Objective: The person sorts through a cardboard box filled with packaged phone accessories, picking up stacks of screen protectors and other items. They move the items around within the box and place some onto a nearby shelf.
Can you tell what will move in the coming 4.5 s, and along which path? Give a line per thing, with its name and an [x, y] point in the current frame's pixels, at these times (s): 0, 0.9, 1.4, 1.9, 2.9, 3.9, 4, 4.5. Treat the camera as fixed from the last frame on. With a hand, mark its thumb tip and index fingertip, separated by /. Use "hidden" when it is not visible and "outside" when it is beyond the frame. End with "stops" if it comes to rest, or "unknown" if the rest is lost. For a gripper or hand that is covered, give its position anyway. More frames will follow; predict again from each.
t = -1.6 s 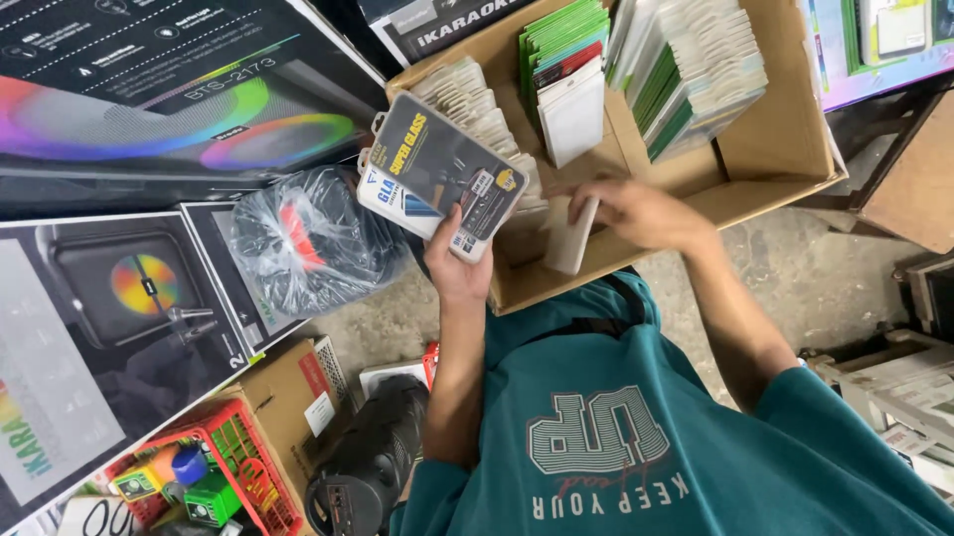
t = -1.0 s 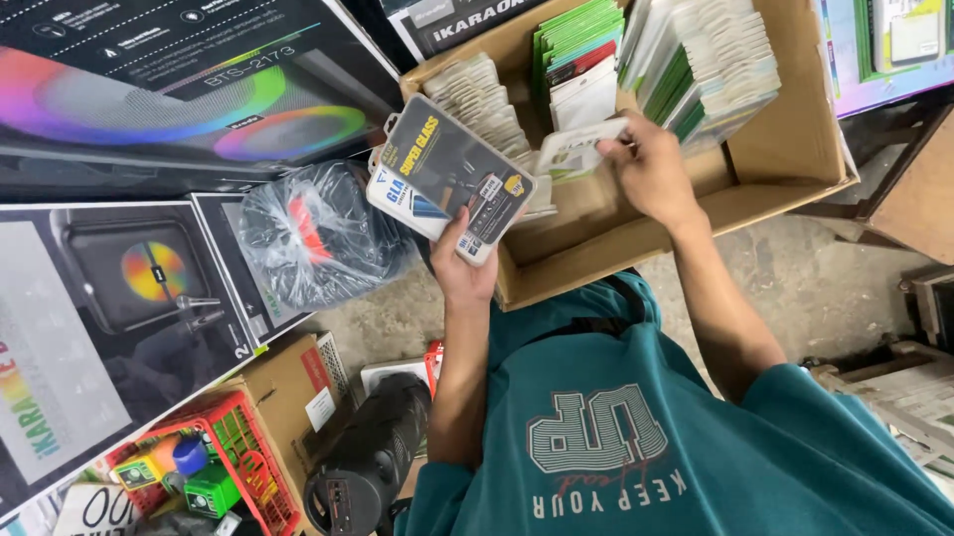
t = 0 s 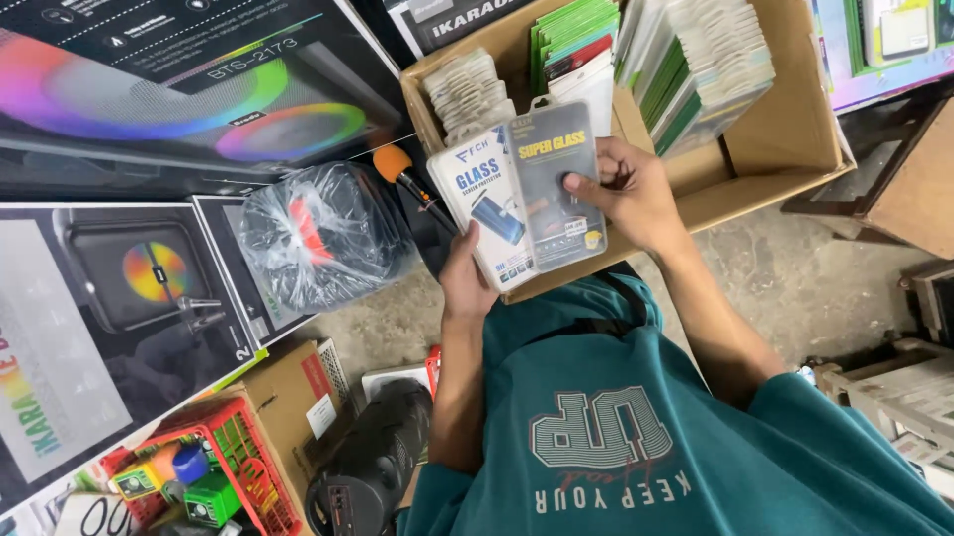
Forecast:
grey Super Glass pack: [559, 185] [603, 160] [512, 229] hidden hidden hidden hidden hidden
white and blue FCH glass pack: [486, 208] [433, 217] [405, 234] [548, 231] [676, 104] [513, 157] [520, 165] [710, 46]
left hand: [477, 230]/[492, 207] [426, 237]/[423, 221] [403, 256]/[398, 244] [524, 229]/[521, 219] [558, 205]/[540, 148] [546, 247]/[538, 180] [549, 248]/[540, 179] [549, 151]/[525, 111]
right hand: [569, 182]/[568, 153] [635, 150]/[628, 156] [543, 227]/[539, 209] [548, 222]/[546, 193] [680, 99]/[681, 82] [552, 153]/[530, 132] [555, 157]/[538, 139] [712, 27]/outside

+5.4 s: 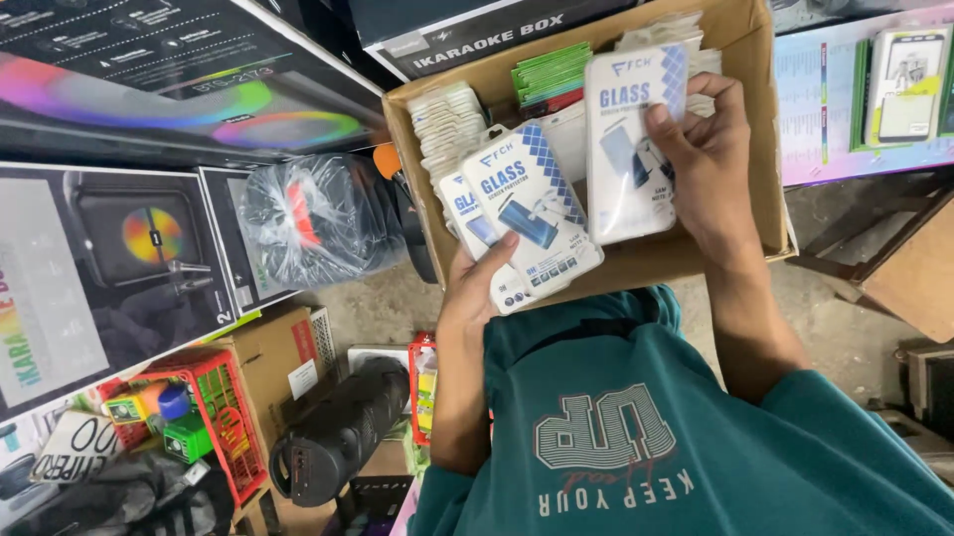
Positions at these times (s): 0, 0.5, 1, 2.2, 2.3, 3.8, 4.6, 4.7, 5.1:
white and blue FCH glass pack: [635, 144] [591, 180] [578, 190] [600, 159] [619, 148] [632, 139] [623, 147] stops
white and blue FCH glass pack: [531, 211] [531, 187] [521, 205] [537, 197] [540, 195] [526, 170] stops
white and blue FCH glass pack: [470, 220] [489, 235] [482, 234] [485, 240] [480, 239] [473, 244] stops
left hand: [513, 239]/[510, 213] [467, 233]/[487, 219] [429, 237]/[463, 213] [534, 276]/[513, 232] [530, 271]/[509, 229] [521, 268]/[507, 227] stops
right hand: [652, 112]/[677, 92] [602, 153]/[601, 135] [595, 157]/[591, 143] [627, 133]/[625, 115] [645, 119]/[644, 103] [645, 131]/[668, 76] [637, 138]/[656, 83] stops

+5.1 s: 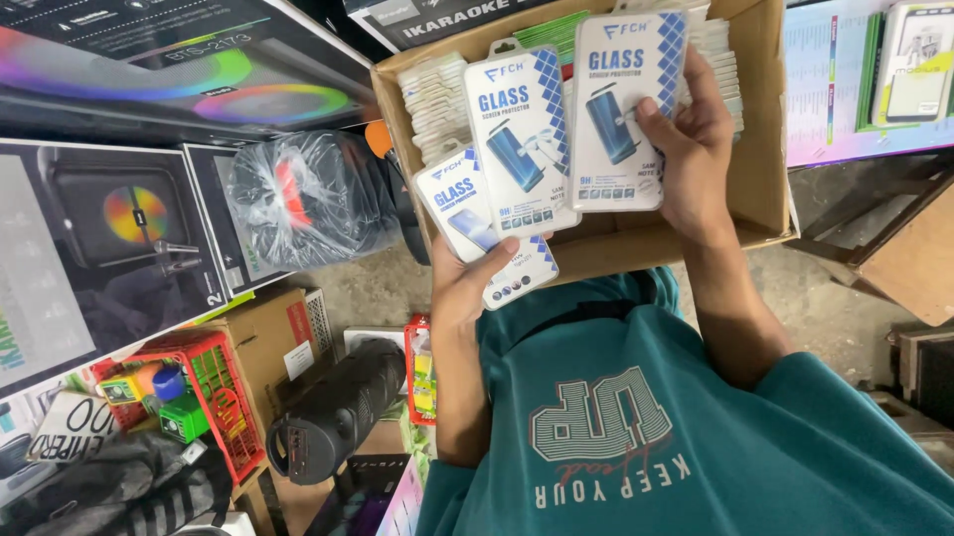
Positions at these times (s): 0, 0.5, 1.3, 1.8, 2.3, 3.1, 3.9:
white and blue FCH glass pack: [626, 113] [642, 101] [546, 134] [475, 180] [475, 209] [488, 174] [514, 189]
white and blue FCH glass pack: [522, 143] [502, 138] [489, 151] hidden hidden hidden hidden
white and blue FCH glass pack: [471, 220] [457, 220] [473, 229] [434, 181] hidden hidden hidden
left hand: [517, 245]/[506, 205] [503, 242]/[488, 195] [509, 252]/[494, 208] [393, 236]/[398, 205] [459, 214]/[444, 186] [490, 197]/[492, 160] [442, 216]/[424, 195]
right hand: [641, 104]/[667, 43] [686, 80]/[696, 25] [557, 122]/[568, 74] [489, 194]/[497, 151] [491, 224]/[498, 193] [502, 220]/[509, 215] outside

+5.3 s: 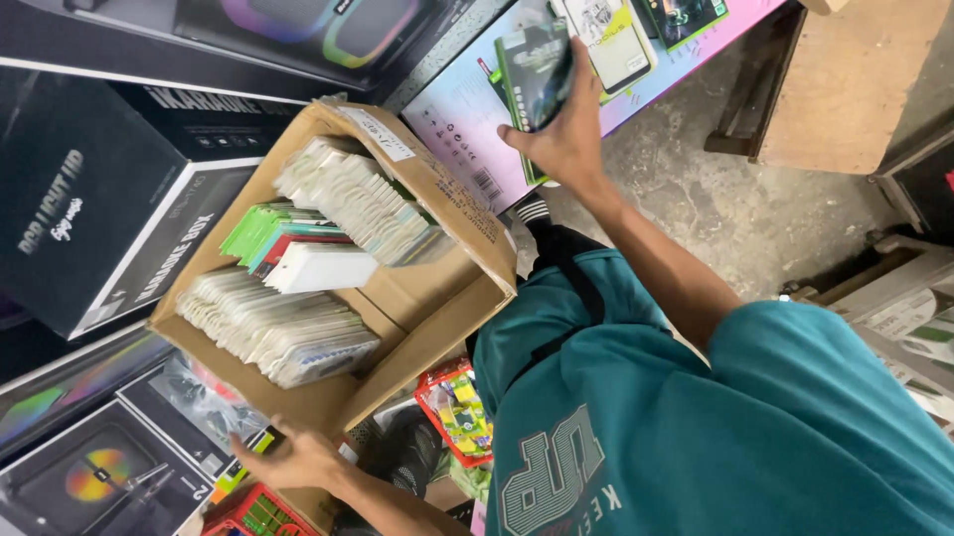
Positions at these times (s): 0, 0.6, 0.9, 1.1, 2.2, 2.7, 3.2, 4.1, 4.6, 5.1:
white and yellow Mobius pack: [608, 37] [608, 37] [590, 30] [591, 32] [480, 270] [460, 300] [470, 332] [401, 197] [386, 187] [386, 171]
white and orange HD Film pack: hidden hidden hidden hidden [428, 308] [402, 350] [430, 365] [308, 385] [305, 344] [307, 271]
black and green glass packs: [537, 82] [436, 286] [417, 323] [394, 338] [434, 350] [395, 385] [406, 388] hidden hidden [266, 308]
left hand: [274, 410]/[236, 429] [438, 308]/[459, 265] [412, 347]/[439, 278] [394, 359]/[406, 288] [441, 341]/[464, 299] [418, 383]/[437, 338] [458, 403]/[449, 354] [335, 434]/[317, 340] [335, 372]/[321, 309] [345, 293]/[345, 262]
right hand: [505, 132]/[572, 39] [481, 223]/[475, 183] [569, 59]/outside [577, 81]/outside [474, 294]/[461, 253] [466, 274]/[440, 266] [432, 313]/[406, 282] [432, 200]/[443, 146] [421, 222]/[423, 205] [435, 190]/[437, 172]

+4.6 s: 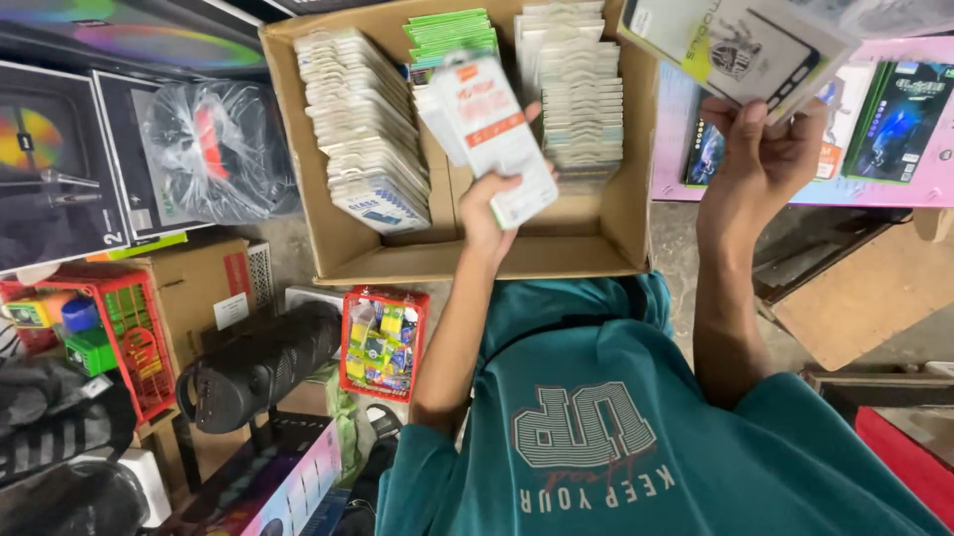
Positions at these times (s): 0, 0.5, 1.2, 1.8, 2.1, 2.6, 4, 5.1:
white and yellow Mobius pack: [736, 48] [766, 29] outside [665, 35] hidden hidden hidden hidden
white and orange HD Film pack: [496, 140] [549, 75] [580, 109] [582, 108] [575, 97] [566, 154] [707, 157] [561, 113]
black and green glass packs: hidden [514, 74] [543, 101] [546, 99] [538, 90] [510, 164] [566, 205] [331, 248]
left hand: [512, 184]/[526, 121] [569, 122]/[578, 97] [600, 157]/[605, 128] [599, 153]/[606, 126] [594, 143]/[598, 115] [569, 195]/[560, 152] [569, 235]/[569, 194] [382, 306]/[369, 204]
right hand: [761, 100]/[772, 87] [806, 80]/[816, 66] [847, 21]/[844, 21] [731, 24]/[727, 0] [683, 135]/[668, 120] [678, 165]/[665, 137] [771, 151]/[732, 158] [632, 120]/[630, 123]

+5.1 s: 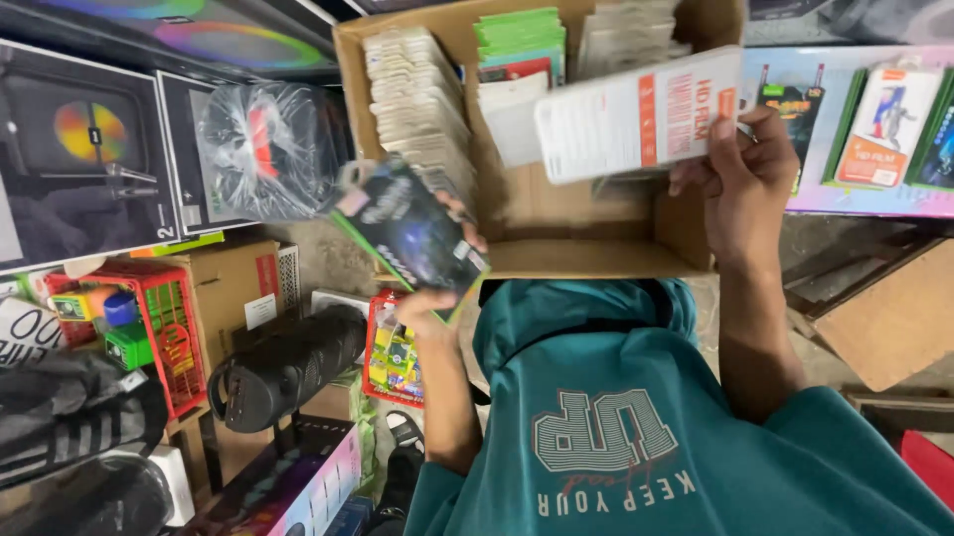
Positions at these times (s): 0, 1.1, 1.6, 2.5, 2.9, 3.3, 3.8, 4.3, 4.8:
white and orange HD Film pack: [641, 116] [512, 41] [416, 92] hidden hidden hidden hidden hidden hidden
black and green glass packs: [410, 235] [383, 151] [373, 159] [446, 164] [537, 168] [576, 153] [583, 158] [573, 160] [596, 179]
black and green glass pack: hidden hidden hidden [498, 164] [658, 132] [710, 130] [712, 132] [689, 136] hidden
left hand: [457, 294]/[447, 195] [417, 194]/[417, 169] [405, 198]/[409, 168] [464, 202]/[474, 188] [535, 188]/[540, 174] [583, 180]/[587, 170] [591, 184]/[592, 177] [580, 188]/[583, 178] [584, 212]/[583, 163]
right hand: [715, 125]/[711, 128] [565, 72]/[564, 72] [459, 93]/[453, 72] [516, 162]/[524, 126] [689, 119]/[684, 110] [747, 116]/[739, 100] [747, 121]/[742, 104] [724, 124]/[717, 103] [632, 154]/[638, 124]

